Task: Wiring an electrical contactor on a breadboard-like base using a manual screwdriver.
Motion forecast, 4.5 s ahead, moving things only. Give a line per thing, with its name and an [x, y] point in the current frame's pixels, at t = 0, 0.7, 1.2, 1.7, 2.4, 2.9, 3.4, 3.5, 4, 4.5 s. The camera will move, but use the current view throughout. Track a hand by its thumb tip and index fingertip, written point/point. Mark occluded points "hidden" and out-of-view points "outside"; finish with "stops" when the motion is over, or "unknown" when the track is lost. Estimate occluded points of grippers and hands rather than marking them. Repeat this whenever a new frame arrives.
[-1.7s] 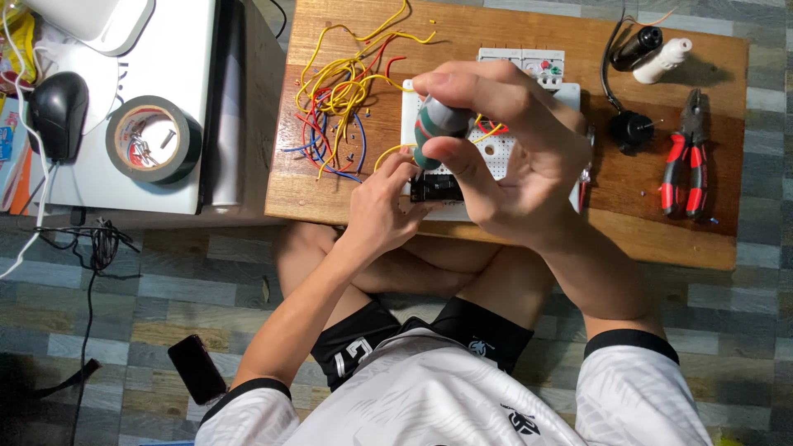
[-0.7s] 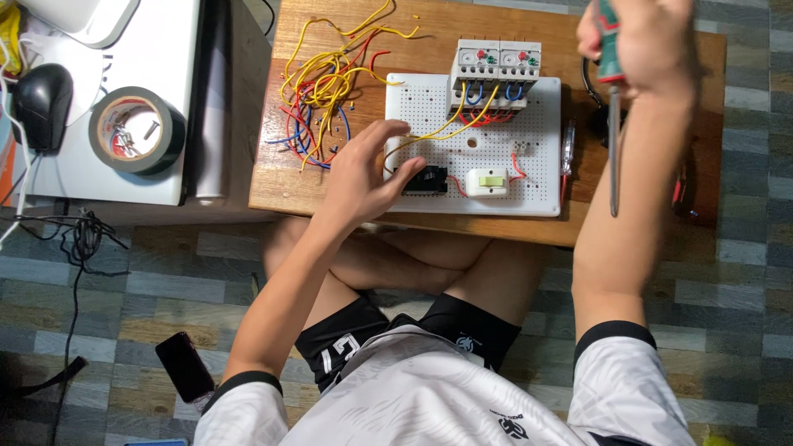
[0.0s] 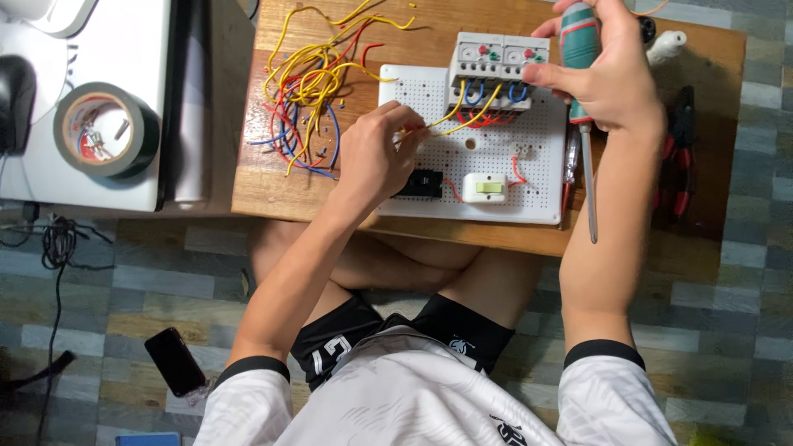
green and grey screwdriver: [580, 111] [574, 116] [569, 112] [570, 111] [563, 101] [564, 107] [571, 128] [587, 131] [571, 140] [560, 137]
short blue wire: hidden hidden hidden hidden hidden [378, 96] [479, 88] [483, 95] [486, 119] [487, 112]
white perforated board with mounted contactors and switches: [471, 144] [471, 144] [471, 144] [471, 144] [465, 137] [462, 135] [444, 143] stops
left hand: [423, 133]/[417, 133] [273, 33]/[280, 29] [282, 78]/[301, 63] [315, 119]/[316, 112] [331, 113]/[322, 106] [365, 131]/[378, 121] [464, 120]/[462, 130] [471, 124]/[466, 136] [461, 147]/[460, 155] [482, 127]/[476, 144]
right hand: [525, 80]/[559, 13] [515, 82]/[557, 14] [511, 81]/[552, 14] [512, 78]/[553, 10] [507, 79]/[547, 13] [507, 81]/[548, 14] [517, 80]/[560, 31] [547, 74]/[583, 30] [524, 101]/[550, 60] [514, 100]/[538, 61]

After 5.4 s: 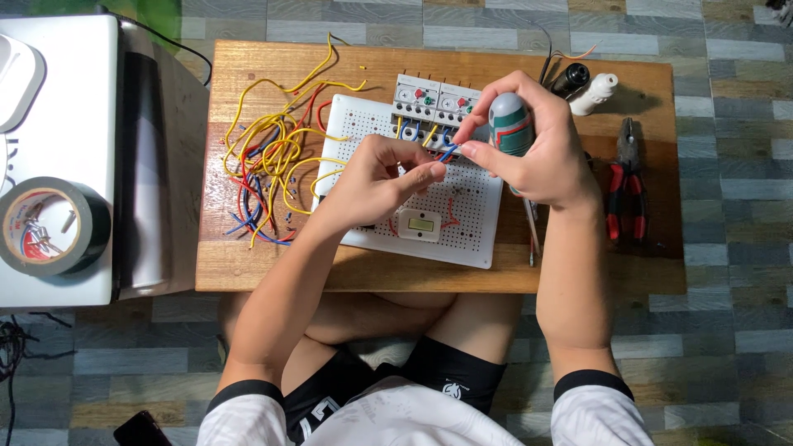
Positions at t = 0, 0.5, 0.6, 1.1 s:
left hand: [441, 173]/[438, 186] [440, 182]/[434, 181] [439, 182]/[434, 179] [438, 176]/[432, 171]

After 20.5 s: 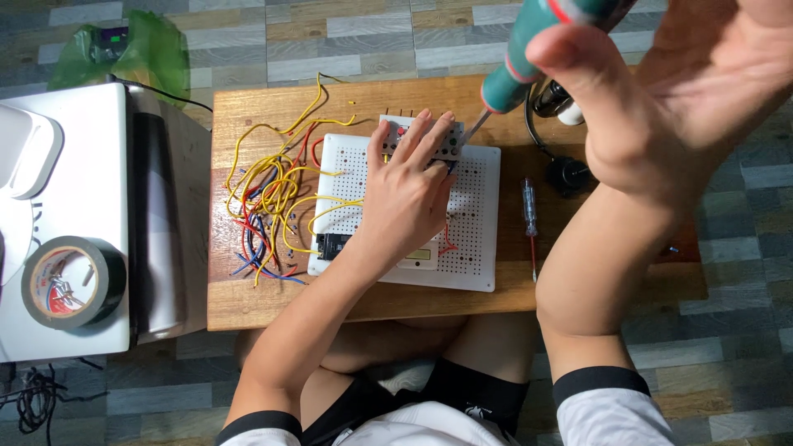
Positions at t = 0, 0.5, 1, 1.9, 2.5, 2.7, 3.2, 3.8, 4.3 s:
left hand: [447, 180]/[440, 183] [448, 178]/[442, 180] [448, 177]/[443, 175] [446, 169]/[443, 166] stops

